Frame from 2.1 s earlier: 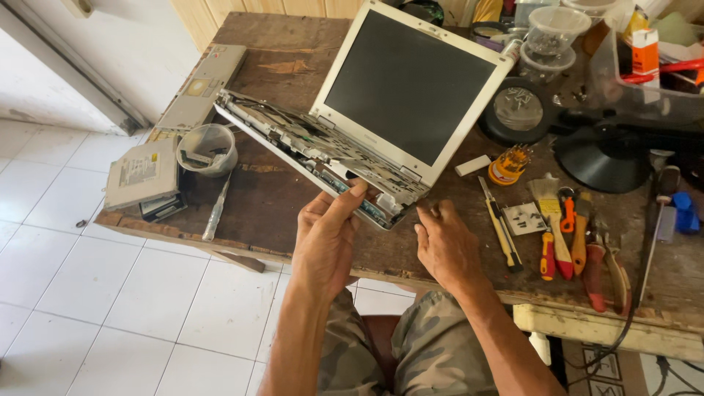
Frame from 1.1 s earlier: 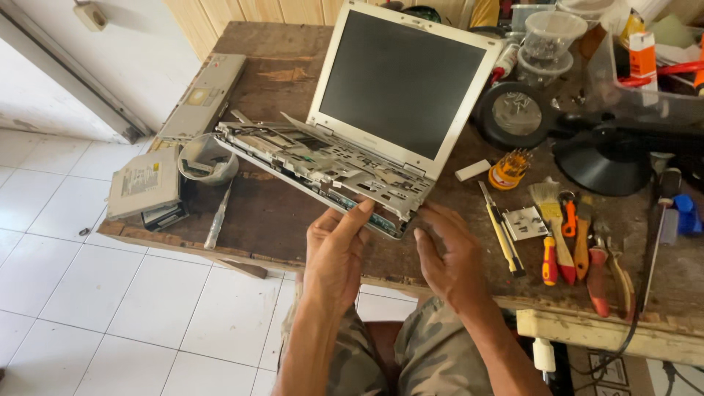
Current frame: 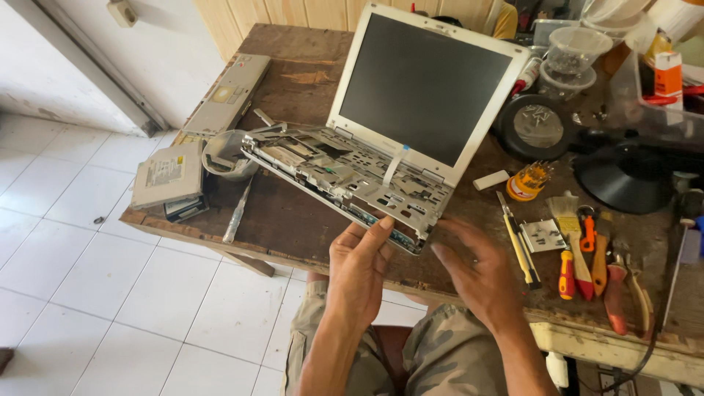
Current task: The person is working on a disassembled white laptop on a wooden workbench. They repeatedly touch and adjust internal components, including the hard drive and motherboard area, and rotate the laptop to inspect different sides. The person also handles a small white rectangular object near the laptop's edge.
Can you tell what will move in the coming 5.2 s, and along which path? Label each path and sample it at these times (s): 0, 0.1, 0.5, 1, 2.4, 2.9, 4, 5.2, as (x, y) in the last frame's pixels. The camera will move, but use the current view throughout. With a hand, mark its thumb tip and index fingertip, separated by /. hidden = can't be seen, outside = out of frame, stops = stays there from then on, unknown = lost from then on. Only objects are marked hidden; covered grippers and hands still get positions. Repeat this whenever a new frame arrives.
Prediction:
disassembled white laptop: (385, 148) (384, 146) (386, 155) (386, 161) (392, 170) (385, 173) (378, 161) (376, 156)
left hand: (390, 222)/(390, 218) (390, 229)/(378, 244) (433, 271)/(448, 286) (440, 295)/(444, 301) (328, 290)/(324, 268) (323, 273)/(321, 255) (319, 231)/(323, 209) (316, 211)/(319, 189)
right hand: (432, 246)/(433, 223) (440, 256)/(447, 233) (448, 284)/(456, 250) (460, 289)/(467, 262) (457, 291)/(468, 265) (395, 305)/(398, 286) (401, 259)/(400, 239) (396, 212)/(396, 195)

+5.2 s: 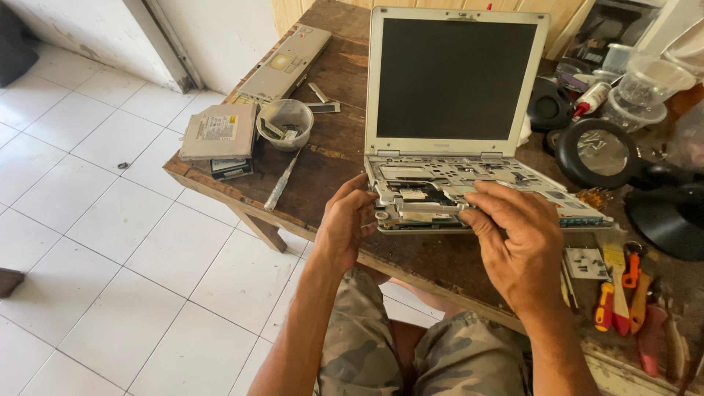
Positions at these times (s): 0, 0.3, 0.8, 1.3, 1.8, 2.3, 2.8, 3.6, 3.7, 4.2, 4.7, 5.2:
left hand: (371, 196)/(373, 175) (371, 195)/(375, 176) (367, 201)/(373, 183) (351, 249)/(359, 228) (358, 260)/(362, 249) (358, 261)/(360, 246) (357, 263)/(358, 248) (360, 261)/(362, 245) (360, 260)/(362, 245) (352, 221)/(349, 206) (366, 181)/(357, 197) (362, 182)/(365, 188)
right hand: (463, 212)/(467, 195) (462, 210)/(467, 194) (453, 232)/(459, 213) (420, 275)/(424, 258) (411, 282)/(418, 266) (390, 291)/(394, 257) (361, 286)/(367, 235) (374, 280)/(388, 227) (373, 278)/(387, 231) (373, 276)/(385, 241) stops

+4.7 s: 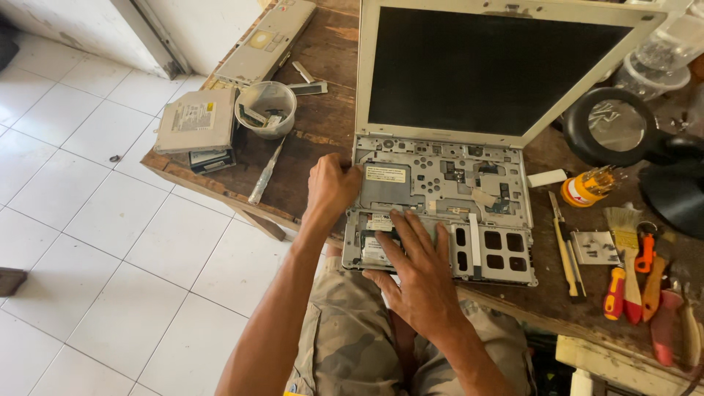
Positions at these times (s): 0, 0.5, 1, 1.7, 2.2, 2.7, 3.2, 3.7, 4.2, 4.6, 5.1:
disassembled white laptop: (441, 144) (441, 144) (440, 157) (440, 156) (439, 156) (447, 167) (445, 167) (445, 166) (444, 155) stops
left hand: (357, 168)/(348, 186) (351, 169)/(356, 176) (368, 192)/(357, 194) (375, 197)/(366, 199) (366, 195)/(359, 199) (368, 230)/(358, 220) (423, 343)/(378, 266) (421, 322)/(376, 259) (378, 289)/(358, 241) (381, 293)/(351, 239) (379, 287)/(346, 234)
right hand: (364, 271)/(379, 233) (365, 271)/(378, 234) (389, 314)/(396, 255) (366, 250)/(389, 216) (383, 264)/(396, 215) (529, 278)/(556, 253) (550, 259)/(572, 241) (536, 249)/(557, 231) (517, 266)/(534, 239) (503, 296)/(532, 257) (508, 297)/(532, 259)

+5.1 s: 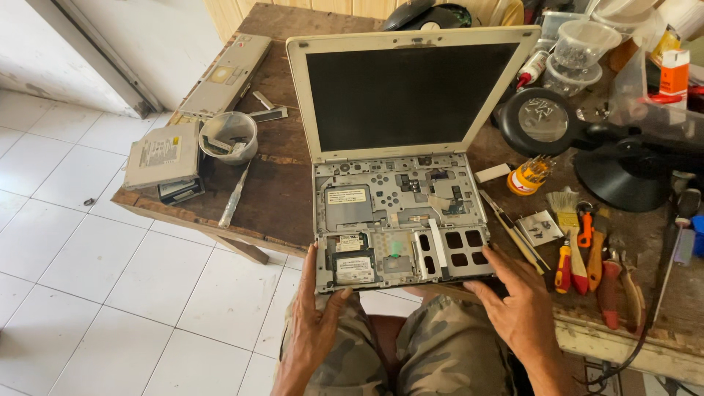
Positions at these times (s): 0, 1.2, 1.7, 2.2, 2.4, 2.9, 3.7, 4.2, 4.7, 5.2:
disassembled white laptop: (394, 162) (391, 155) (388, 152) (389, 153) (389, 152) (390, 151) (393, 144) (389, 144) (390, 140) (383, 160)
left hand: (345, 289)/(310, 244) (322, 269)/(289, 227) (304, 256)/(283, 222) (373, 271)/(381, 241) (399, 273)/(405, 257) (385, 270)/(412, 252) (354, 268)/(396, 241) (346, 261)/(342, 234) (386, 278)/(350, 250) (333, 285)/(302, 252)
right hand: (468, 286)/(484, 247) (466, 276)/(482, 258) (448, 283)/(454, 265) (445, 290)/(461, 258) (447, 290)/(463, 255) (446, 289)/(466, 255) (431, 295)/(441, 268) (392, 289)/(390, 267) (423, 231)/(417, 223) (378, 259)/(376, 249)

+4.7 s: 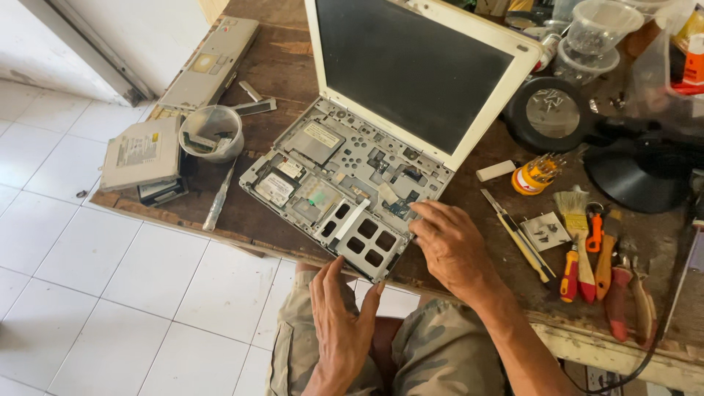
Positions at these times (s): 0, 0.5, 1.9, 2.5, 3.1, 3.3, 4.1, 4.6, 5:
disassembled white laptop: (383, 139) (375, 162) (375, 159) (384, 153) (387, 148) (390, 145) (389, 141) stops
left hand: (378, 287)/(341, 258) (322, 297)/(287, 263) (312, 284)/(273, 253) (328, 258)/(290, 225) (331, 227)/(292, 174) (306, 189)/(266, 136) (216, 148)/(210, 99) (217, 99)/(204, 89) (215, 84)/(199, 84)
right hand: (419, 236)/(412, 228) (370, 268)/(368, 257) (363, 264)/(364, 248) (417, 234)/(479, 186) (412, 217)/(486, 175) (417, 200)/(496, 161) (402, 195)/(475, 133) (392, 187)/(470, 124) (393, 181)/(461, 120)

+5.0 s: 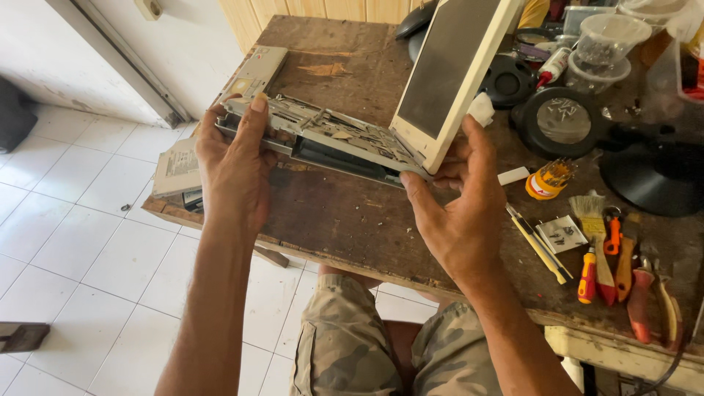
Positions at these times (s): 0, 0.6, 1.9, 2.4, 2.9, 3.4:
disassembled white laptop: (400, 139) (401, 130) (437, 127) (438, 134) (436, 137) (444, 126)
left hand: (260, 95)/(246, 97) (258, 81)/(242, 95) (336, 71)/(305, 52) (360, 74)/(341, 49) (404, 81)/(391, 40) (505, 82)/(504, 20)
right hand: (408, 176)/(466, 120) (440, 178)/(472, 109) (506, 83)/(505, 63) (503, 119)/(519, 61) (484, 155)/(505, 93) (474, 193)/(478, 138)

